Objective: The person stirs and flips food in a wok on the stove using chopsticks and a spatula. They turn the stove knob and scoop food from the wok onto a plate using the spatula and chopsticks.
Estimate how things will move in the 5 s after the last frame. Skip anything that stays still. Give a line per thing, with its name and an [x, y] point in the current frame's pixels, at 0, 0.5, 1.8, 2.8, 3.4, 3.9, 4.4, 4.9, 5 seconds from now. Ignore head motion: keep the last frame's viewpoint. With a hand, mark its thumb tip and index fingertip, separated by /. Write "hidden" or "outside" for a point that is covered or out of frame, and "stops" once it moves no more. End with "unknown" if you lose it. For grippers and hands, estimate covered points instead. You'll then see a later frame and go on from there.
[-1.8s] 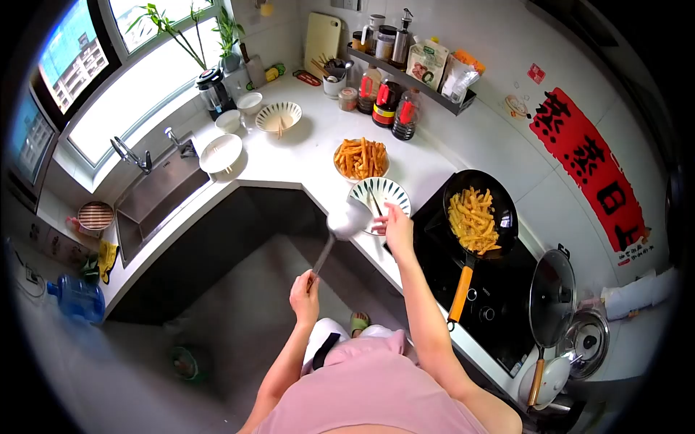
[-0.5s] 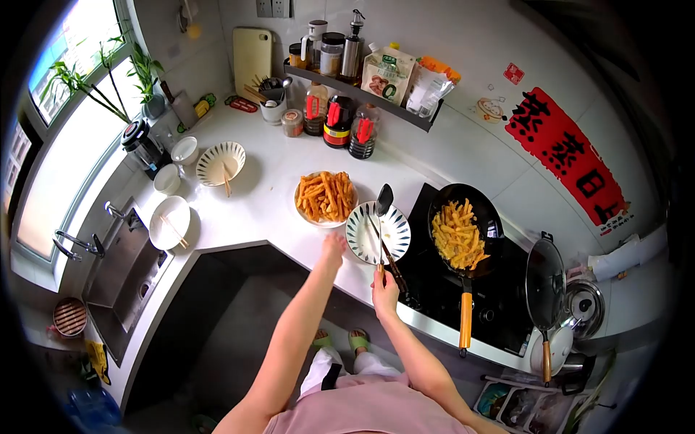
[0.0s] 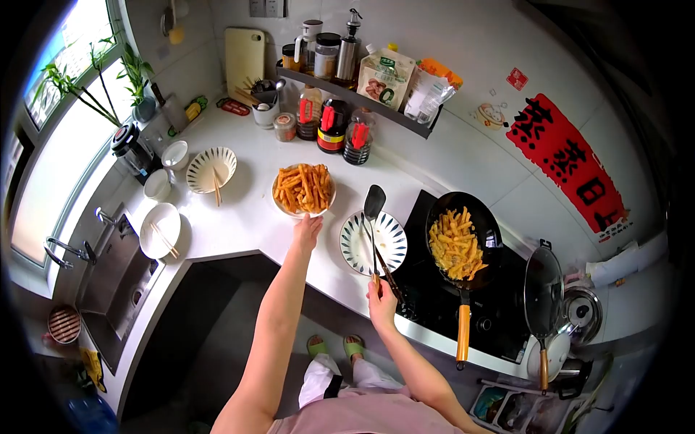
metal spatula with wooden handle: [374, 237] [350, 238] [368, 263] [362, 280] [459, 273] [473, 280] [472, 290] [475, 285] [470, 283]
pair of dark chopsticks: [382, 263] [382, 263] [387, 264] [413, 250] [509, 264] [506, 263] [507, 253] [518, 257] [525, 272]
batch of yellow potato strips: [455, 244] [455, 244] [455, 244] [455, 244] [455, 244] [458, 247] [465, 250] [470, 252] [471, 253]
left hand: [307, 212]/[312, 211] [355, 280]/[359, 281] [363, 311]/[372, 315] [353, 320]/[358, 324] [455, 303]/[445, 291] [463, 301]/[463, 298] [466, 318]/[450, 304] [470, 312]/[458, 303] [465, 310]/[453, 301]
right hand: [371, 283]/[372, 283] [361, 289]/[360, 284] [392, 287]/[401, 278] [422, 258]/[423, 256] [523, 261]/[517, 258] [520, 260]/[513, 261] [523, 252]/[516, 251] [531, 255]/[524, 254] [540, 267]/[534, 267]

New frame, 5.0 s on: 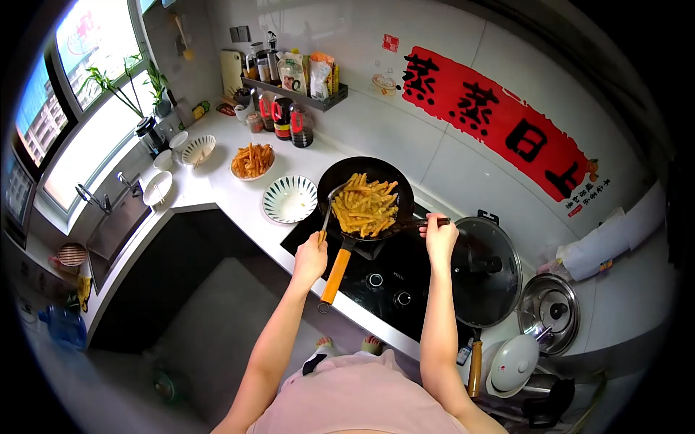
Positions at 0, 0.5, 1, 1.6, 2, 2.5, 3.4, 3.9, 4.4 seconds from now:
metal spatula with wooden handle: [328, 214] [335, 211] [335, 217] [337, 218] [335, 214] [341, 224] stops
pair of dark chopsticks: [419, 222] [407, 210] [384, 195] [409, 225] [391, 202] [409, 222] [420, 242] [424, 243] [426, 244]
left hand: [324, 241]/[318, 234] [333, 239]/[324, 228] [332, 242]/[324, 237] [334, 244]/[324, 237] [330, 245]/[321, 235] [337, 254]/[330, 247] [377, 291]/[374, 279] stops
right hand: [433, 215]/[428, 216] [417, 205]/[412, 205] [393, 188]/[389, 190] [422, 221]/[417, 221] [398, 197]/[395, 196] [418, 220]/[414, 216] [427, 239]/[423, 236] [432, 240]/[427, 238] [435, 242]/[431, 240]

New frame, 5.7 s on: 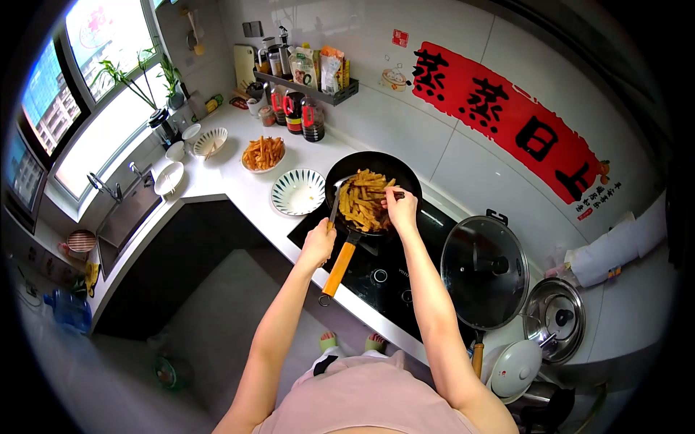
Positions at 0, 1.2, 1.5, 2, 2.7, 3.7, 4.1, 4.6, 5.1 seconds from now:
metal spatula with wooden handle: [336, 204] [342, 211] [354, 221] [342, 222] [335, 208] [335, 215] [329, 205] [356, 220] [338, 223]
pair of dark chopsticks: [382, 194] [394, 193] [419, 208] [407, 215] [406, 216] [405, 206] [391, 189] [406, 203] [411, 221]
batch of yellow potato strips: [365, 200] [372, 203] [377, 209] [377, 197] [362, 201] [363, 199] [358, 195] [375, 204] [373, 201]
left hand: [334, 230]/[328, 219] [338, 238]/[336, 235] [344, 251]/[342, 245] [337, 252]/[335, 247] [336, 232]/[339, 235] [332, 236]/[333, 240] [328, 232]/[330, 235] [351, 245]/[354, 246] [334, 251]/[338, 251]
right hand: [389, 187]/[387, 190] [405, 189]/[402, 189] [429, 205]/[426, 203] [418, 215]/[416, 214] [416, 209]/[411, 208] [419, 200]/[414, 202] [403, 180]/[399, 181] [417, 198]/[415, 199] [425, 213]/[419, 216]

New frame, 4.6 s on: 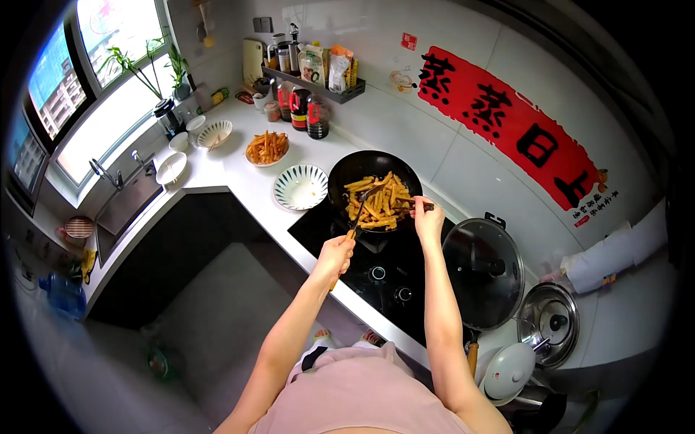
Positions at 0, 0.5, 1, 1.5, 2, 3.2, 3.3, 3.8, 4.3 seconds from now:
metal spatula with wooden handle: [358, 215] [340, 217] [332, 201] [348, 213] [345, 217] [336, 210] [332, 211] [343, 200] [353, 218]
pair of dark chopsticks: [407, 202] [411, 220] [387, 183] [405, 196] [415, 208] [398, 226] [402, 224] [420, 196] [416, 208]
left hand: [353, 240]/[355, 241] [336, 245]/[340, 245] [331, 231]/[334, 228] [343, 239]/[346, 239] [337, 244]/[342, 242] [330, 239]/[334, 240] [327, 241]/[330, 243] [341, 224]/[344, 226] [344, 243]/[343, 249]
right hand: [419, 197]/[416, 198] [426, 212]/[419, 215] [401, 176]/[396, 176] [419, 188]/[415, 189] [427, 199]/[421, 200] [410, 224]/[406, 223] [415, 219]/[411, 217] [426, 195]/[422, 193] [429, 204]/[425, 204]

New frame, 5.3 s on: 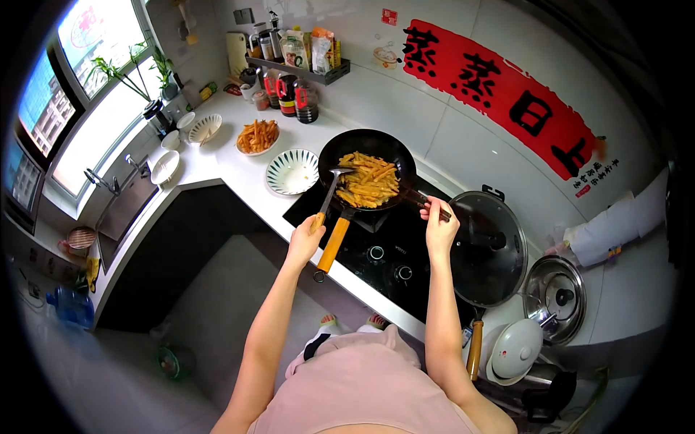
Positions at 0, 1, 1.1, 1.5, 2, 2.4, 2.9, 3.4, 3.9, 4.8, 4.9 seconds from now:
metal spatula with wooden handle: [329, 195] [344, 182] [346, 184] [343, 195] [330, 195] [331, 177] [329, 184] [329, 185] [331, 195] [324, 195] [322, 195]
pair of dark chopsticks: [421, 202] [424, 208] [427, 208] [424, 209] [387, 181] [415, 187] [390, 167] [381, 181] [384, 183] [404, 180] [408, 174]
left hand: [322, 226]/[316, 216] [350, 217]/[347, 218] [350, 217]/[347, 218] [346, 227]/[344, 229] [322, 219]/[323, 228] [324, 217]/[326, 219] [321, 215]/[322, 216] [325, 210]/[322, 217] [328, 219]/[327, 224] [317, 223]/[323, 224] [314, 224]/[320, 224]
right hand: [434, 200]/[428, 199] [437, 207]/[431, 203] [439, 207]/[432, 203] [436, 206]/[429, 204] [401, 174]/[396, 175] [428, 180]/[424, 182] [406, 160]/[400, 161] [391, 178]/[387, 179] [398, 178]/[392, 178] [420, 172]/[413, 174] [421, 168]/[415, 169]

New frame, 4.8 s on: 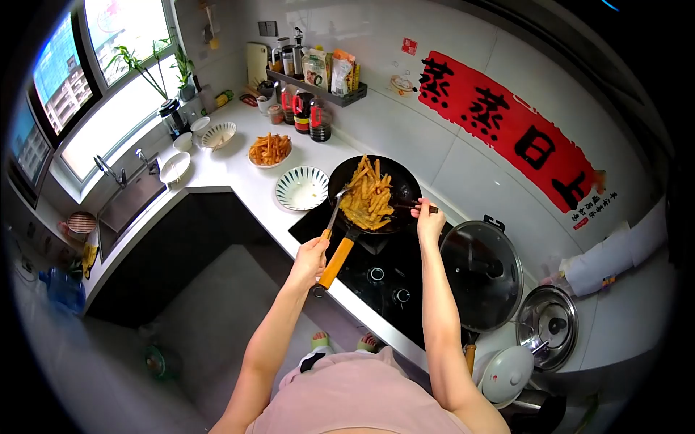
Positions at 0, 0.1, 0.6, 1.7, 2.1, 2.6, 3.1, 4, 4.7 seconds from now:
pair of dark chopsticks: [410, 206] [415, 201] [390, 195] [406, 203] [399, 215] [394, 231] [427, 239] [419, 246] [403, 208]
batch of yellow potato strips: [367, 195] [366, 196] [370, 199] [373, 198] [374, 199] [376, 201] [375, 200] [379, 203] [369, 201]
left hand: [325, 240]/[331, 241] [322, 240]/[327, 241] [336, 225]/[337, 231] [326, 234]/[325, 227] [328, 242]/[327, 233] [328, 248]/[326, 236] [326, 246]/[326, 236] [334, 233]/[334, 234] [325, 237]/[325, 235]
right hand: [426, 199]/[420, 200] [428, 195]/[421, 196] [404, 189]/[399, 190] [419, 204]/[414, 203] [410, 217]/[406, 215] [410, 231]/[404, 229] [442, 239]/[435, 237] [429, 248]/[425, 244] [414, 208]/[409, 208]

